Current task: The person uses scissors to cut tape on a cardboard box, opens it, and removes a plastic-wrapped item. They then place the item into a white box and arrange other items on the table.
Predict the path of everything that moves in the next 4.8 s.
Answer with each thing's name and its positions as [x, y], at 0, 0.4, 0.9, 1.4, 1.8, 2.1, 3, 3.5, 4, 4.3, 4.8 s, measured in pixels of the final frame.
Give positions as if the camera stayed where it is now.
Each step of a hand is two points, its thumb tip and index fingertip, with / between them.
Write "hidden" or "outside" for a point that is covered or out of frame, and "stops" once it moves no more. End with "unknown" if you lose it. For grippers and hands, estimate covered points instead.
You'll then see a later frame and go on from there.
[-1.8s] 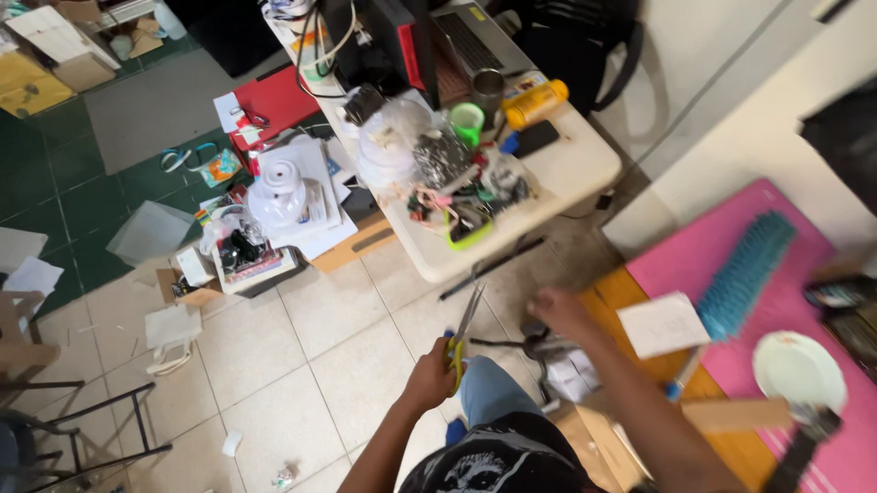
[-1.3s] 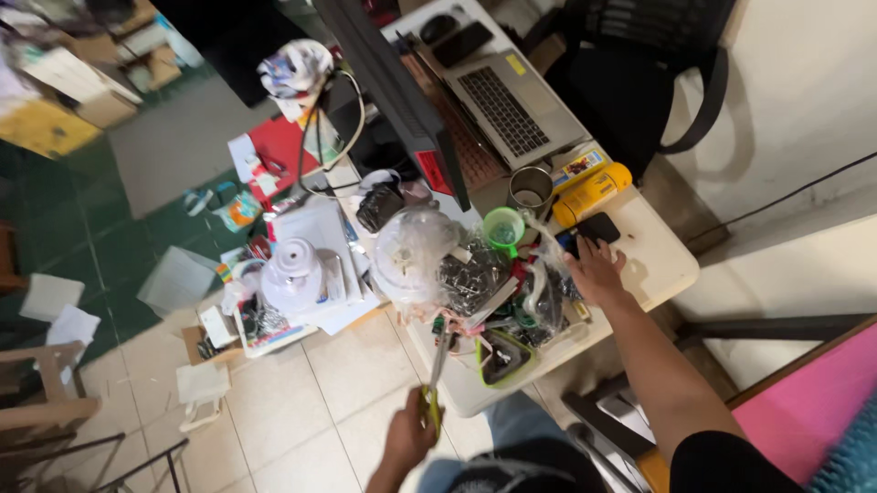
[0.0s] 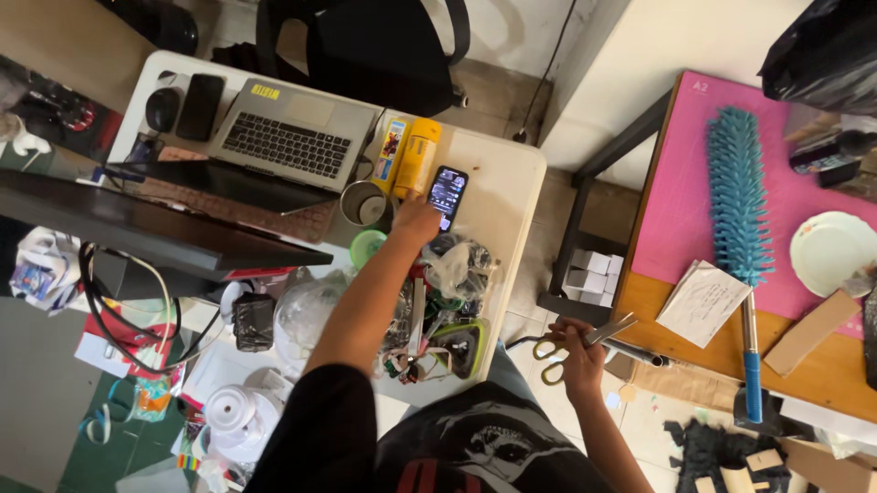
yellow-handled scissors: [573, 345] [567, 327] [540, 405] [599, 350] [649, 315] stops
left hand: [433, 224]/[433, 224] [427, 232]/[426, 224] [520, 452]/[526, 387] [627, 373]/[604, 368] [680, 353]/[655, 319] [770, 380]/[759, 345] outside outside outside outside outside/[859, 355]
right hand: [569, 328]/[563, 321] [562, 308]/[555, 301] [545, 407]/[560, 385] outside outside outside outside outside outside outside outside

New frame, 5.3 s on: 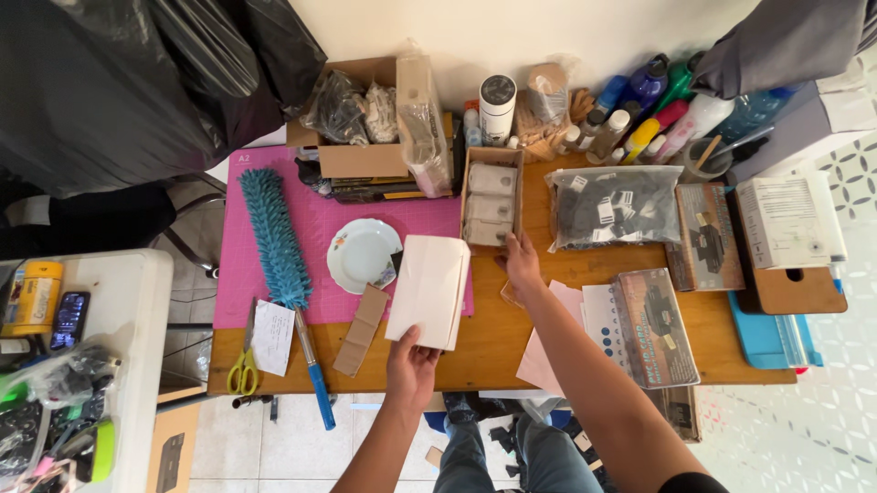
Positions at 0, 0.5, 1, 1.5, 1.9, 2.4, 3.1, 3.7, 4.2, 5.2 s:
small open cardboard box: [492, 200] [515, 200] [506, 237] [501, 244] [499, 246] [508, 244] stops
plain white box: [429, 290] [476, 212] [501, 186] [496, 195] stops
small clear plastic piece: [511, 293] [511, 293] [511, 293] [511, 293] [511, 293] [511, 293] [548, 315] hidden hidden hidden
left hand: [413, 330]/[414, 316] [466, 245]/[458, 237] [505, 216]/[472, 213] [493, 234]/[461, 215] [501, 253]/[463, 220] [499, 280]/[466, 241] [550, 310]/[531, 292] [470, 377]/[445, 357] [558, 353]/[540, 339] [527, 250]/[493, 227]
right hand: [509, 231]/[506, 224] [510, 229]/[509, 230] [513, 218]/[532, 200] [514, 232]/[519, 214] [509, 216]/[516, 198] [634, 315]/[641, 297] [636, 379]/[707, 354] [657, 361]/[710, 334] [599, 375]/[633, 382] [560, 324]/[579, 313]

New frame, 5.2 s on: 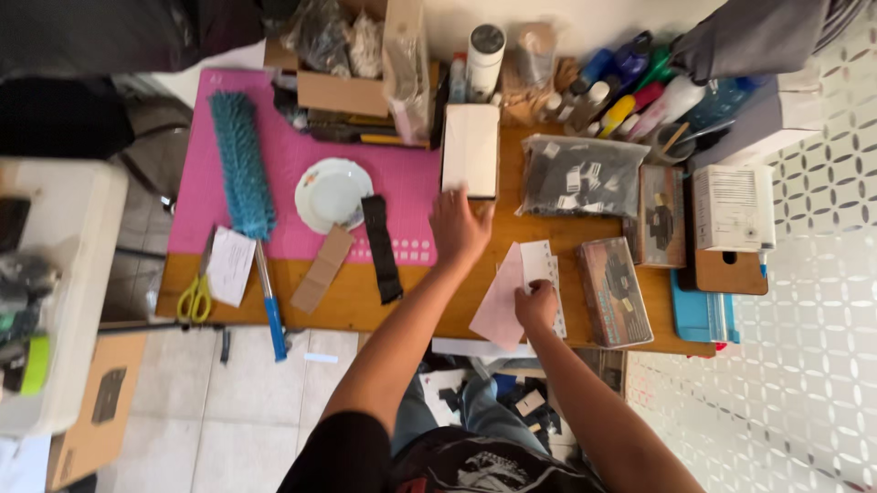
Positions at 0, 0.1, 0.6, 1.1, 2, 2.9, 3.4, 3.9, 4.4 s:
small open cardboard box: [480, 203] [480, 203] [480, 203] [480, 203] [462, 159] [509, 174] [514, 174] [521, 158] [520, 157]
plain white box: [470, 149] [470, 149] [469, 137] [456, 158] [415, 258] [454, 185] [459, 183] [466, 164] [465, 160]
white sheet with blue dots: [543, 285] [543, 285] [541, 290] [536, 292] [532, 305] stops
clear bag of black items with white labels: [581, 177] [581, 177] [581, 177] [581, 177] [581, 177] [581, 177] [581, 177] [581, 177] [600, 170]
left hand: [493, 206]/[462, 180] [499, 177]/[454, 144] [497, 165]/[442, 128] [464, 189]/[414, 131] [435, 294]/[399, 249] [470, 238]/[445, 179] [455, 232]/[454, 176] [460, 214]/[458, 159] [548, 231]/[559, 195]
right hand: [514, 283]/[534, 276] [513, 285]/[535, 276] [533, 315]/[550, 309] [502, 298]/[519, 284] [482, 177]/[496, 158] [526, 211]/[532, 208] [532, 215]/[537, 212] [536, 196]/[547, 201] [619, 194]/[613, 204]

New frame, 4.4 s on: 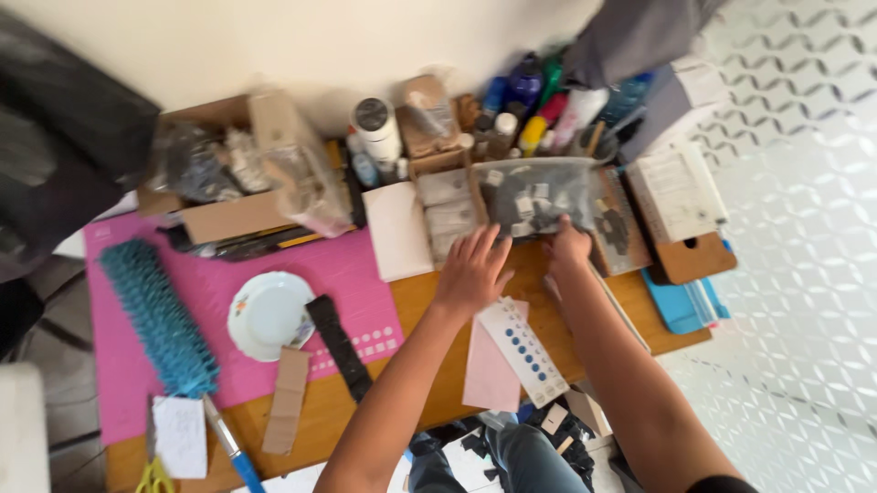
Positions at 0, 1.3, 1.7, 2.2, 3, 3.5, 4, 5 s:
printed box in clear plastic: [619, 315] [619, 315] [592, 308] [590, 305] [655, 268] [631, 215] [622, 210] [618, 209]
clear bag of black items with white labels: [536, 196] [534, 188] [543, 190] [543, 190] [541, 192] [535, 191] [540, 193] [536, 176]
left hand: [507, 272]/[505, 234] [530, 244]/[533, 168] [402, 262]/[363, 257] [402, 254]/[377, 236] [575, 220]/[604, 185] [571, 217]/[587, 206] [563, 221]/[579, 177] [535, 165]/[530, 172]
right hand: [563, 207]/[561, 216] [540, 197]/[548, 162] [600, 319]/[638, 297] [589, 353]/[631, 311] [642, 324]/[695, 291] [604, 266]/[665, 239] [592, 258]/[659, 237] [580, 317]/[579, 311]

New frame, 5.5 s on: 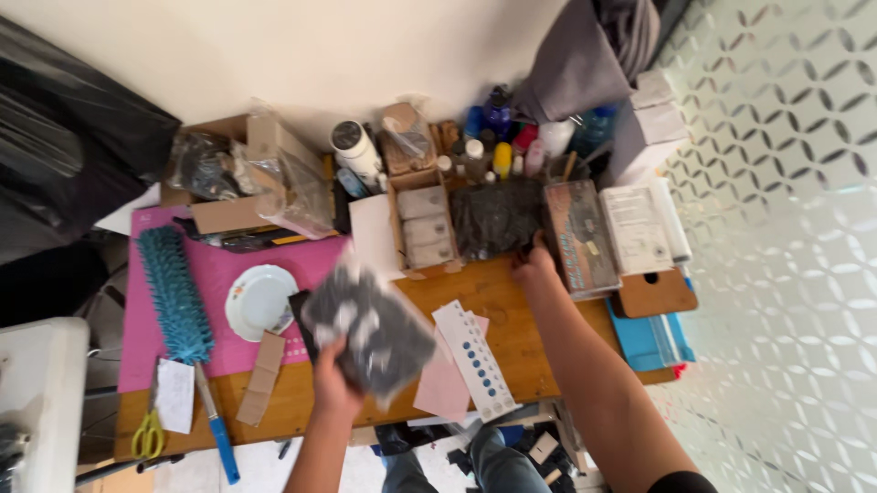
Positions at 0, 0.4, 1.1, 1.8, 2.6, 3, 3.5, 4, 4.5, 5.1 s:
clear bag of black items with white labels: [367, 326] [397, 388] [389, 392] [383, 407] [498, 212] [500, 227] stops
dark plastic-wrapped bundle: [496, 219] [498, 226] [516, 259] [497, 235] [509, 273] hidden hidden hidden hidden hidden
left hand: [340, 339]/[353, 321] [365, 393]/[379, 380] [363, 405]/[367, 379] [357, 419]/[360, 392] [498, 242]/[467, 216] [487, 255]/[459, 249] [418, 254]/[376, 269] [371, 253]/[360, 244] [424, 284]/[352, 259] [458, 388]/[433, 378]
right hand: [538, 214]/[519, 223] [525, 244]/[526, 243] [516, 310]/[510, 307] [465, 248]/[479, 209] [503, 238]/[530, 198] [506, 271]/[542, 246] [524, 269]/[517, 267] [604, 273]/[605, 276] [608, 279]/[603, 278] [481, 391]/[493, 383]

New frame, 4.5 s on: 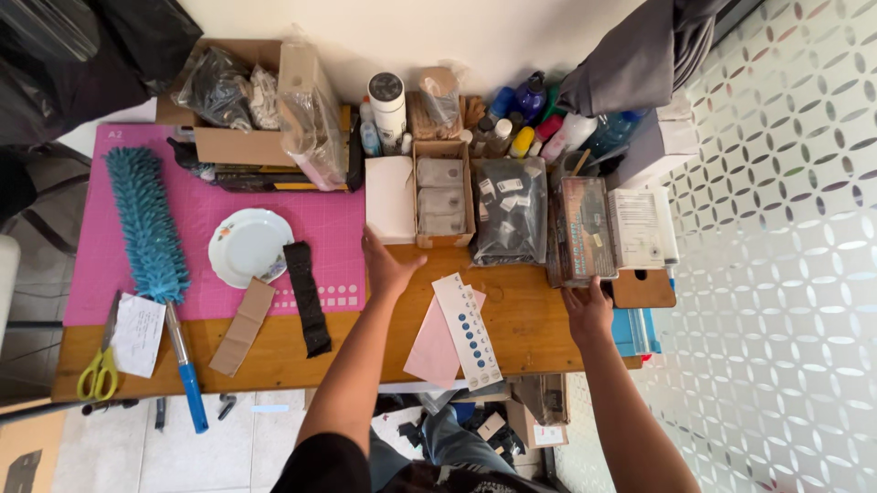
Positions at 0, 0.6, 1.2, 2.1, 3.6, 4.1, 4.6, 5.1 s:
white sheet with blue dots: [467, 330] [459, 333] [462, 331] [485, 334] [402, 390] stops
pink paper sheet: [434, 344] [438, 334] [480, 329] [462, 330] [535, 331] [535, 331] hidden hidden
brown cardboard strip: [241, 326] [241, 326] [241, 326] [241, 326] [290, 356] hidden hidden hidden
black fabric strip: [307, 299] [307, 299] [307, 299] [307, 299] [328, 365] [327, 432] outside outside
left hand: [429, 253]/[361, 216] [446, 357]/[421, 345] [463, 356]/[443, 347] [484, 374]/[479, 355] [292, 370]/[299, 345] [311, 436]/[320, 418] outside outside
right hand: [600, 271]/[591, 270] [466, 362]/[475, 357] [468, 373]/[459, 370] [494, 362]/[494, 352] [453, 465]/[462, 466] [401, 413]/[411, 411] [378, 408]/[392, 407] [348, 407]/[363, 405]

